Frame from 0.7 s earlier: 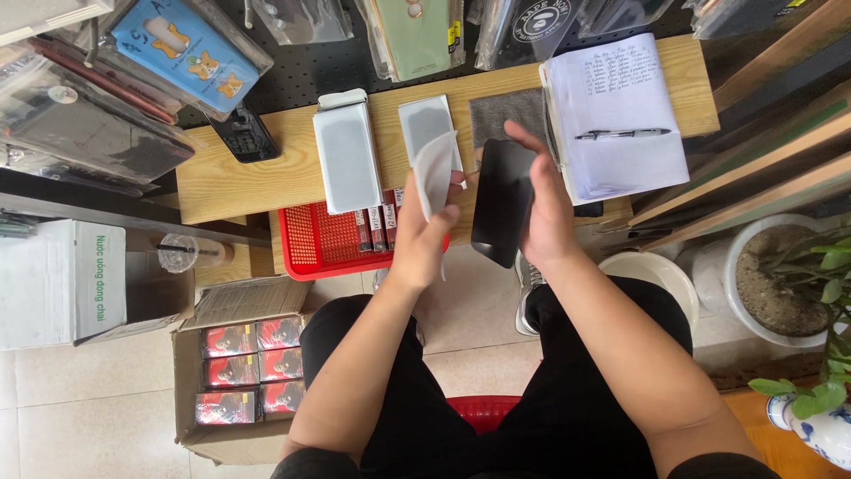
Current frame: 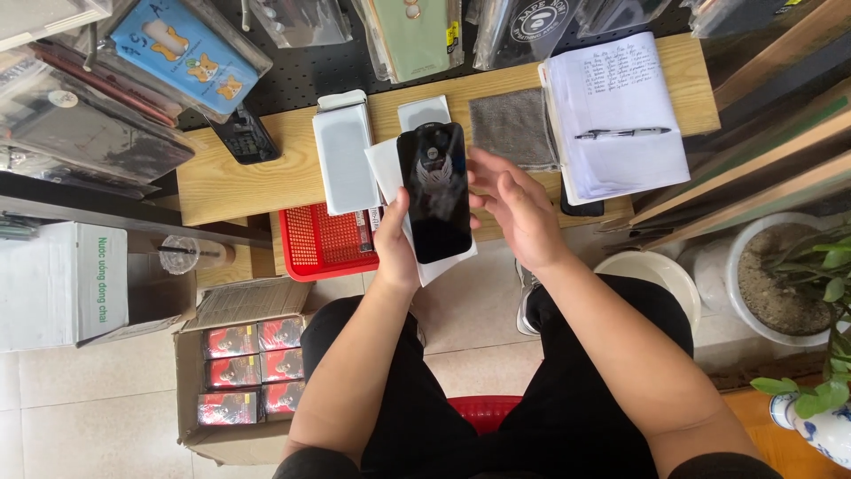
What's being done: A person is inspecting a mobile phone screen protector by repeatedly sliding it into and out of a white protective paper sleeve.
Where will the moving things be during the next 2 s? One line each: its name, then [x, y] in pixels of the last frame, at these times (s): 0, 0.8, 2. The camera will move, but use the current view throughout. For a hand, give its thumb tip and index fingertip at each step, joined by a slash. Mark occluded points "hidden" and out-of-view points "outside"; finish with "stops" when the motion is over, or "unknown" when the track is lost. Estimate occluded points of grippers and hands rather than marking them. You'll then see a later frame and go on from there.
black glass screen protector: [436, 193] [440, 196] [468, 225]
white paper sleeve: [420, 206] [425, 209] [442, 221]
left hand: [405, 186]/[456, 164] [390, 183]/[431, 167] [457, 208]/[478, 208]
right hand: [502, 177]/[472, 153] [481, 208]/[473, 162] [497, 213]/[483, 143]

